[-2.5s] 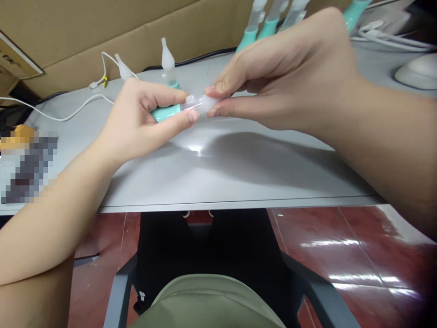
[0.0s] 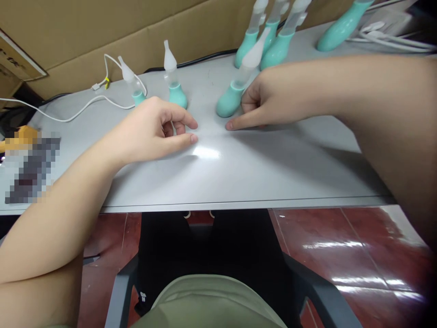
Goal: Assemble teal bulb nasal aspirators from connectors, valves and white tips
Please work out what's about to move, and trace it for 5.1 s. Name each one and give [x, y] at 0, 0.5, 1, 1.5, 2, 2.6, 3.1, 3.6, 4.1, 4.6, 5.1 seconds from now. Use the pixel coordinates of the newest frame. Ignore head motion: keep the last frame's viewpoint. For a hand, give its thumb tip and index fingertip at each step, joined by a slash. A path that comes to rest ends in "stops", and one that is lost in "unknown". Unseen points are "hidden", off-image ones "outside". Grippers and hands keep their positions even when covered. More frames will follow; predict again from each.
teal bulb nasal aspirator with white tip: [240, 81] [233, 68] [227, 70] [221, 71] stops
teal bulb: [139, 98] [139, 98] [139, 98] [139, 98] [139, 98] [148, 108] [153, 111] [176, 151] [175, 111] [179, 112] [182, 120]
clear plastic connector: [135, 86] [135, 86] [135, 86] [135, 86] [135, 86] [139, 87] [143, 86] [193, 124] [206, 106] [211, 111] [214, 119]
white tapered tip: [126, 71] [126, 71] [126, 71] [126, 71] [126, 71] [131, 73] [133, 68] [204, 105] [227, 99] [233, 105] [238, 112]
left hand: [197, 141]/[196, 136] [198, 140]/[198, 135] [198, 141]/[197, 136] [190, 143]/[189, 137] [198, 140]/[194, 133] [141, 97]/[123, 53] [162, 93]/[156, 81] [205, 135]/[218, 98] [198, 117]/[193, 108] [196, 124]/[201, 106] [195, 133]/[206, 121]
right hand: [224, 129]/[252, 120] [219, 98]/[255, 98] unknown

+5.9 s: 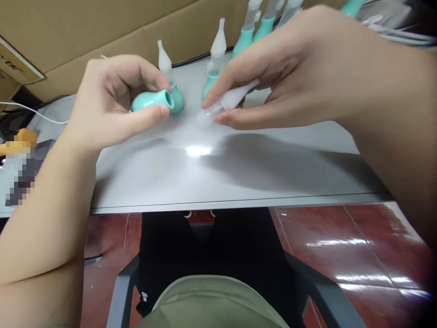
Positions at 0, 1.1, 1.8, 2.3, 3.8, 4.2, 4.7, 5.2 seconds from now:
teal bulb: [152, 102] [167, 110] stops
clear plastic connector: [212, 112] [202, 102] [192, 102] [172, 74] [189, 94] [191, 104] [192, 105] [188, 97]
white tapered tip: [236, 96] [220, 81] [208, 82] [205, 94] [188, 155] stops
left hand: [183, 114]/[171, 96] [206, 131]/[201, 70] [223, 113]/[190, 119] [192, 87]/[178, 74] [212, 119]/[183, 100] [210, 118]/[187, 102] [200, 122]/[186, 102] [202, 117]/[184, 100]
right hand: [217, 111]/[205, 110] [201, 104]/[206, 99] [197, 99]/[196, 92] [198, 105]/[187, 93] [202, 88]/[201, 97] [199, 88]/[202, 99] [197, 91]/[205, 97] [193, 92]/[203, 101]

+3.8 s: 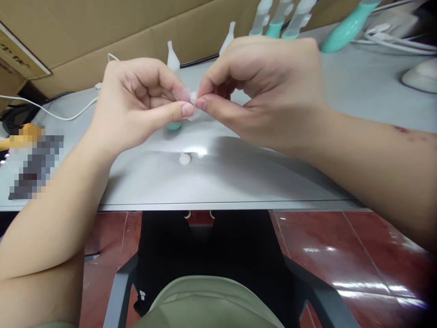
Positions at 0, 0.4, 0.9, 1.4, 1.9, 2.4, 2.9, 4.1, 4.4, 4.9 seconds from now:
clear plastic connector: [189, 103] [191, 112] [192, 113] [188, 106] [188, 105] [187, 107] [187, 110] [177, 119] [178, 133] [176, 136]
small clear valve: [194, 97] [194, 102] [194, 102] [191, 102] [194, 104] [193, 107] [193, 109] [200, 127] [197, 137] [193, 142]
left hand: [209, 128]/[184, 107] [207, 127]/[187, 110] [199, 129]/[187, 110] [201, 124]/[185, 107] [207, 120]/[187, 111] [208, 127]/[187, 115] [203, 129]/[186, 115] [184, 138]/[187, 120] [180, 138]/[180, 134] [184, 139]/[182, 129]
right hand: [202, 97]/[201, 105] [199, 97]/[202, 106] [198, 99]/[205, 104] [194, 101]/[202, 109] [196, 101]/[204, 108] [196, 110]/[205, 112] [187, 117]/[204, 114] [205, 128]/[200, 122] [205, 132]/[200, 137] [205, 119]/[203, 125]

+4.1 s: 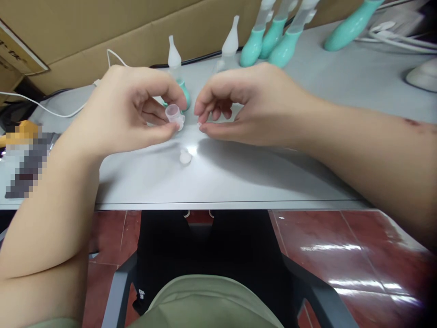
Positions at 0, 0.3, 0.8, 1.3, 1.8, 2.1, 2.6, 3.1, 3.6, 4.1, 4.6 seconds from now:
clear plastic connector: [175, 117] [176, 131] [171, 136] stops
white tapered tip: [185, 157] [185, 157] [185, 157] [183, 154] [190, 102] [190, 103] [191, 100] [191, 101] [191, 90] [193, 85] [193, 82]
small clear valve: [199, 125] [196, 136] [192, 141] stops
left hand: [182, 136]/[186, 117] [178, 136]/[179, 132] [182, 138]/[181, 127] [182, 149]/[180, 154] [195, 117]/[178, 112] [197, 119]/[193, 100] [195, 114]/[205, 98] [192, 114]/[199, 107] [198, 105]/[205, 82] [211, 99]/[204, 88] [215, 107]/[204, 80]
right hand: [204, 126]/[199, 120] [205, 131]/[200, 136] [205, 117]/[203, 123] [204, 119]/[204, 125] [190, 122]/[193, 99] [188, 110]/[189, 102] [194, 101]/[198, 100] [190, 108]/[199, 100] [199, 88]/[192, 91] [203, 86]/[192, 89] [201, 84]/[187, 77]

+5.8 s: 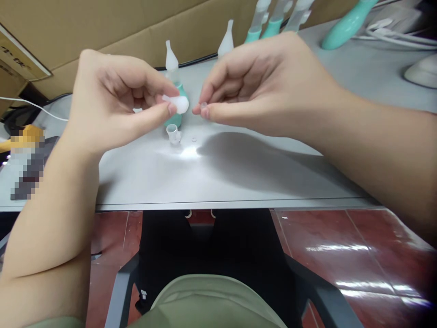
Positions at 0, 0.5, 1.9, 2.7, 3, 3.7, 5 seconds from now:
white tapered tip: [178, 104] [176, 147] [172, 155] stops
small translucent valve insert: [203, 107] [198, 148] [193, 157] stops
teal bulb: [180, 92] [180, 92] [176, 99] [173, 83] [211, 88] [198, 87] [161, 105]
clear plastic connector: [173, 77] [173, 77] [171, 78] [161, 63] [192, 68] [224, 38] [200, 102]
white tapered tip: [171, 59] [171, 59] [167, 60] [147, 45] [170, 46] hidden hidden
left hand: [185, 116]/[182, 101] [172, 152]/[177, 152] [172, 88]/[167, 50] [160, 64]/[159, 44] [189, 80]/[198, 31] [179, 139]/[198, 35] [248, 142]/[236, 73]
right hand: [199, 116]/[202, 109] [203, 147]/[196, 150] [207, 109]/[203, 114] [207, 97]/[203, 102] [201, 99]/[201, 59] [189, 93]/[202, 69] [195, 119]/[212, 104]

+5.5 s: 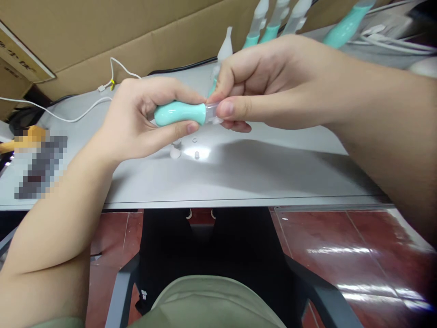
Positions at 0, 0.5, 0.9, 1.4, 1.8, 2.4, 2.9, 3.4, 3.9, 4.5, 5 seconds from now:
teal bulb: [180, 114] [164, 102] [186, 103] [202, 116] [203, 124] stops
clear plastic connector: [214, 113] [229, 76] [239, 50] [231, 60] [215, 91] [206, 93] [204, 102] [204, 105] [207, 106] [200, 93] [202, 96]
white tapered tip: hidden [281, 54] [309, 13] [296, 16] [251, 56] [222, 71] [215, 88] [216, 93] [218, 95] [222, 133] [216, 152]
left hand: [204, 135]/[208, 108] [186, 140]/[187, 91] [294, 168]/[268, 71] [201, 121]/[202, 107] [215, 121]/[218, 74] [215, 112]/[221, 83] [215, 123]/[218, 103] [216, 128]/[217, 111] [207, 124]/[219, 116] [205, 113]/[213, 90] [214, 119]/[208, 84]
right hand: [213, 119]/[214, 116] [227, 68]/[232, 69] [245, 26]/[255, 35] [233, 34]/[249, 43] [194, 92]/[223, 66] [212, 76]/[209, 75] [203, 92]/[211, 90] [216, 90]/[216, 93] [220, 95]/[219, 93] [220, 136]/[220, 126] [218, 149]/[218, 141]

